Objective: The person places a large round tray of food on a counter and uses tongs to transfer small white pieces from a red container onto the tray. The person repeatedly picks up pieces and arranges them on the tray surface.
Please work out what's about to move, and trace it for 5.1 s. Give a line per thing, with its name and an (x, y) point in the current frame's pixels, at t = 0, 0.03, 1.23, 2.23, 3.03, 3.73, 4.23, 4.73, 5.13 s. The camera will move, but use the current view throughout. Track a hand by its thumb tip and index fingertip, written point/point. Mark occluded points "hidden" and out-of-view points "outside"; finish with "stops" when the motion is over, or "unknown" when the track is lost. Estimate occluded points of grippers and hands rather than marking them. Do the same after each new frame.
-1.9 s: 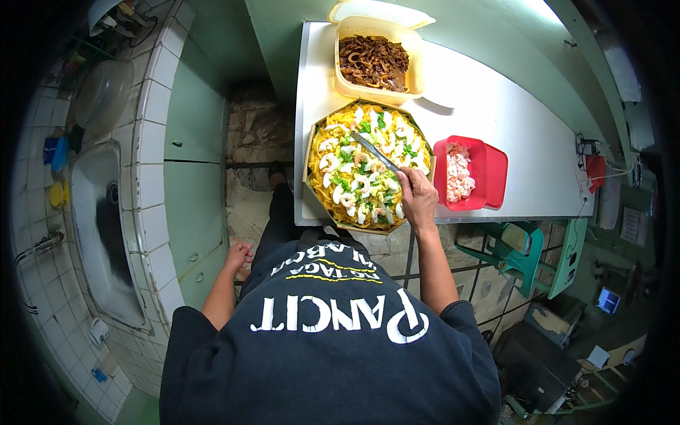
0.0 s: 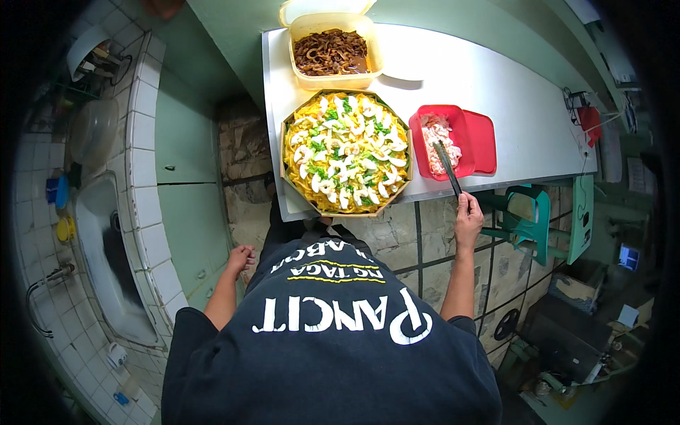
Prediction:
metal tongs: (448, 170) (450, 171) (449, 178) (403, 219) (396, 210) (392, 216) (400, 212) (383, 221) (388, 216)
left hand: (249, 248)/(253, 248) (250, 248)/(254, 248) (267, 282)/(268, 287) (303, 249)/(306, 252) (271, 254)/(264, 263) stops
right hand: (463, 193)/(462, 194) (463, 195)/(463, 195) (459, 200)/(459, 198) (421, 239)/(426, 230) (416, 227)/(422, 218) (411, 234)/(416, 225) (421, 231)/(423, 226) (408, 237)/(411, 231) (412, 234)/(415, 226)

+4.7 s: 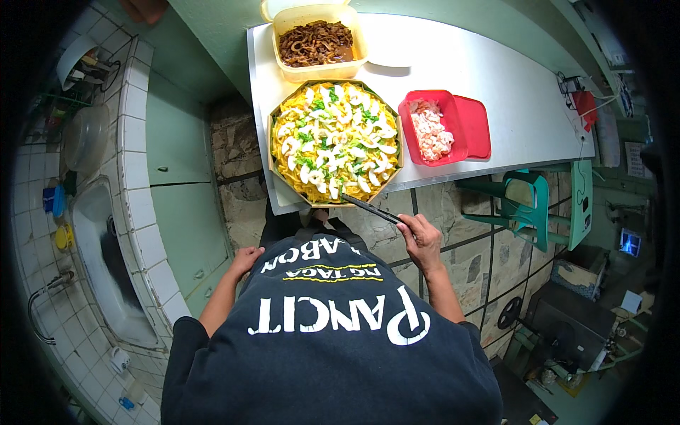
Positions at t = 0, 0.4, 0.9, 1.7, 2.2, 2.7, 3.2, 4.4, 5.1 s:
metal tongs: (373, 209) (378, 204) (387, 190) (389, 183) (394, 177) (385, 177) (386, 168) (385, 162) (395, 165)
right hand: (400, 225)/(403, 218) (403, 221)/(407, 214) (407, 209)/(413, 199) (410, 201)/(416, 193) (419, 194)/(421, 190) (411, 195)/(415, 189) (408, 184)/(413, 176) (410, 175)/(412, 175) (415, 185)/(420, 177)

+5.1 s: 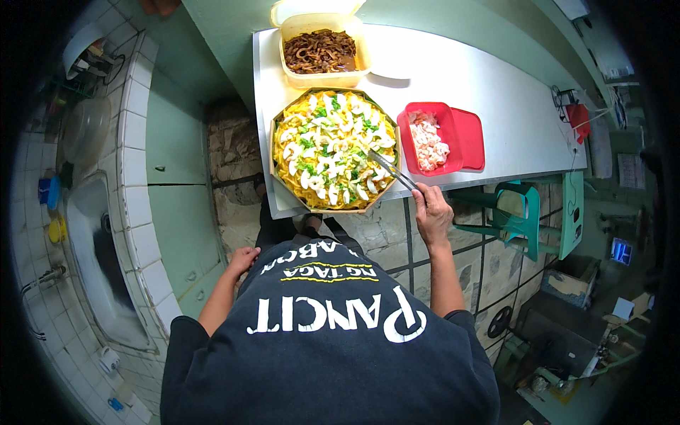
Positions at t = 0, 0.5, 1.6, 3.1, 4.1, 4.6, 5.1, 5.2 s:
metal tongs: (394, 172) (391, 170) (397, 178) (397, 166) (399, 171) (403, 162) (429, 149) (446, 151)
right hand: (413, 192)/(418, 185) (410, 188)/(414, 181) (422, 191)/(422, 190) (417, 185)/(419, 180) (417, 190)/(423, 180) (419, 184)/(424, 176) (447, 177)/(449, 171) (460, 182)/(462, 177)

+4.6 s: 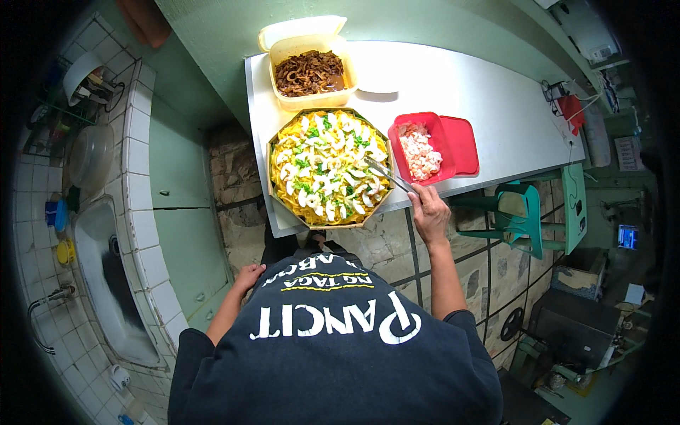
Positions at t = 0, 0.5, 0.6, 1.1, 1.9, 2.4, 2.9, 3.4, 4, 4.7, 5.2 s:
metal tongs: (391, 175) (415, 160) (432, 160) (392, 204) (372, 213) (462, 169) (455, 166) (448, 166) (439, 171) (378, 193) (375, 189)
left hand: (264, 264)/(262, 274) (262, 260)/(259, 270) (260, 263)/(257, 273) (257, 261)/(254, 271) (253, 268)/(251, 277) (255, 265)/(253, 275) (252, 271)/(251, 281) (252, 267)/(251, 278) (252, 268)/(251, 279) (253, 270)/(252, 280) (253, 274)/(253, 283)
right hand: (409, 194)/(413, 186) (435, 185)/(437, 179) (448, 189)/(450, 184) (410, 220)/(414, 213) (401, 226)/(402, 220) (469, 192)/(472, 187) (466, 176)/(471, 178) (459, 180)/(464, 180) (452, 177)/(455, 171) (401, 207)/(405, 202) (401, 205)/(403, 198)

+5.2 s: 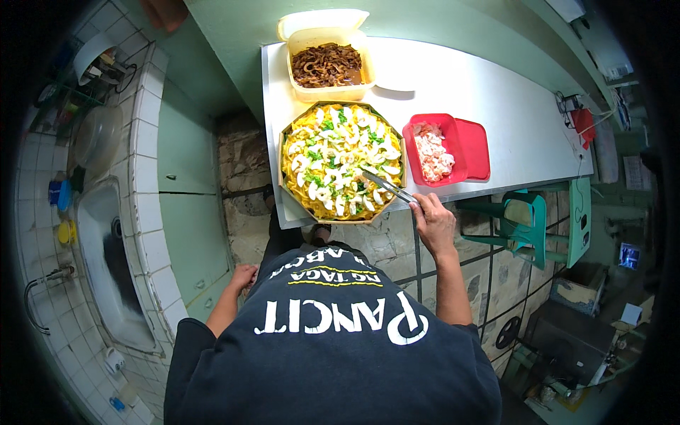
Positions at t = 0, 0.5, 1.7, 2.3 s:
metal tongs: (389, 186) (416, 168) (461, 145) (457, 142)
right hand: (413, 204)/(417, 197) (439, 192)/(440, 185) (471, 157)/(476, 161) (472, 158)/(475, 160)

